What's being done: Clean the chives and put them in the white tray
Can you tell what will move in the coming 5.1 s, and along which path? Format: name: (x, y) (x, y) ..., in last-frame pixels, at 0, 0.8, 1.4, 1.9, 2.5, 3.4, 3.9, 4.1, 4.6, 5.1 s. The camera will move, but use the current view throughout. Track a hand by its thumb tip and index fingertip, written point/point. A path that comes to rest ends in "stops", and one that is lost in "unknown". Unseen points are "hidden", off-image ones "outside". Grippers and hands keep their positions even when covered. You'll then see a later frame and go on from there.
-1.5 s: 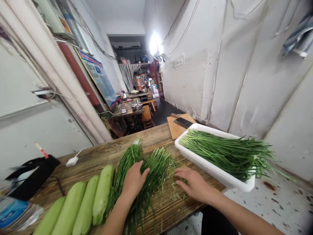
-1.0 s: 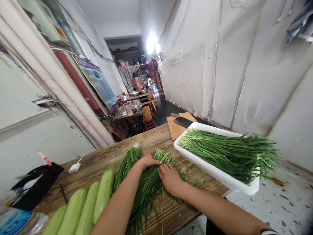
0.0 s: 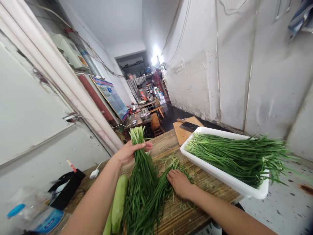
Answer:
bunch of green chives: (143, 168) (136, 178) (159, 184) (159, 191) (150, 192) (147, 207) (154, 206) (152, 205) (150, 206) (150, 203)
left hand: (146, 144)/(149, 144) (144, 149)/(147, 147) (149, 151)/(151, 158) (147, 163)/(152, 171) (154, 171)/(159, 168) (161, 194)/(161, 204) (167, 199)/(166, 213) (166, 197)/(163, 216) (165, 198)/(162, 216) (163, 197)/(156, 215)

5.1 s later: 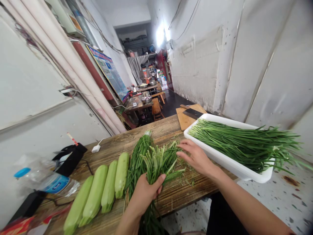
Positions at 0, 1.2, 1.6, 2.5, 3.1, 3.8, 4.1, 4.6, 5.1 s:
bunch of green chives: (156, 178) (150, 180) (150, 180) (159, 184) (155, 184) (157, 178) stops
left hand: (167, 173)/(159, 188) (164, 173)/(155, 187) (163, 174)/(156, 185) (172, 183)/(166, 189) (168, 184)/(164, 193) (169, 177)/(164, 186) stops
right hand: (178, 152)/(178, 156) (186, 149)/(193, 162) (185, 155)/(188, 163) (168, 172)/(171, 174) (172, 167)/(178, 173) (176, 164)/(184, 170) (185, 147)/(190, 157) (176, 167)/(175, 169) (182, 151)/(186, 154)

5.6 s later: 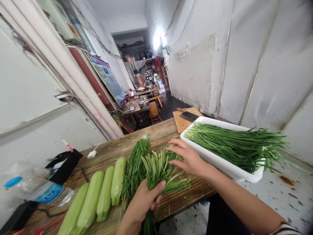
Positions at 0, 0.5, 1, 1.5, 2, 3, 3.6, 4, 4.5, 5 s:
left hand: (168, 181)/(161, 186) (169, 180)/(163, 184) (172, 179)/(166, 184) (169, 178)/(162, 186) (170, 180)/(165, 185) (172, 182)/(167, 185) (172, 177)/(166, 184) (174, 177)/(167, 185) (170, 178)/(162, 186) (166, 185)/(162, 188)
right hand: (171, 160)/(169, 154) (172, 167)/(170, 158) (172, 172)/(171, 172) (185, 144)/(192, 156) (173, 172)/(172, 172) (175, 155)/(177, 156) (175, 163)/(175, 168) (176, 167)/(178, 170) (181, 146)/(182, 150) (174, 170)/(172, 172)

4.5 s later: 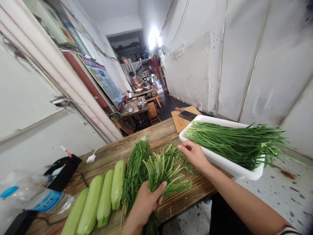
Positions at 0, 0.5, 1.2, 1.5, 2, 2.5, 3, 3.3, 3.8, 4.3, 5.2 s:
left hand: (169, 180)/(162, 188) (166, 187)/(162, 190) (169, 187)/(164, 191) (173, 184)/(169, 184) (170, 182)/(166, 187) unknown
right hand: (179, 146)/(181, 150) (173, 171)/(172, 173) (186, 147)/(192, 161) (168, 174)/(167, 162) (170, 172)/(172, 172) (176, 162)/(181, 171) (181, 174)/(180, 173) (178, 175)/(180, 176) (178, 171)/(177, 166) (179, 168)/(183, 170) (175, 166)/(175, 162)

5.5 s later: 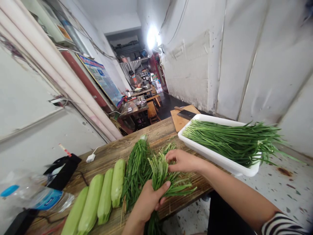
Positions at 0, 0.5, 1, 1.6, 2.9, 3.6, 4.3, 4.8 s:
left hand: (171, 181)/(165, 186) (174, 186)/(166, 188) (173, 184)/(166, 184) (167, 173)/(162, 180) (164, 176)/(161, 182) (165, 178)/(161, 184) (167, 178)/(165, 185) (166, 177)/(165, 185)
right hand: (168, 170)/(169, 170) (169, 178)/(168, 175) (167, 173)/(170, 173) (166, 169)/(169, 172) (179, 148)/(178, 154) (179, 149)/(187, 157) (174, 170)/(175, 166) (179, 167)/(175, 171)

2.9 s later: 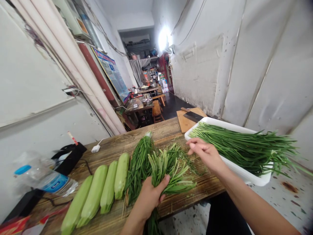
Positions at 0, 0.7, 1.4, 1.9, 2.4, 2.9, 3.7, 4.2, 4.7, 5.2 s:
bunch of green chives: (159, 179) (159, 180) (161, 180) (162, 179) (164, 181) (164, 179) (164, 182) stops
left hand: (171, 174)/(166, 181) (172, 176)/(165, 182) (174, 177)/(170, 184) (172, 176)/(170, 184) (175, 178)/(172, 185) (178, 175)/(173, 182) (175, 178)/(172, 187) stops
right hand: (188, 148)/(186, 154) (188, 149)/(195, 158) (182, 169)/(182, 166) (186, 167)/(182, 171) (188, 176)/(188, 180) (191, 156)/(194, 163) (187, 167)/(185, 170) (193, 151)/(195, 160) (182, 164)/(185, 170) (186, 171)/(190, 175)

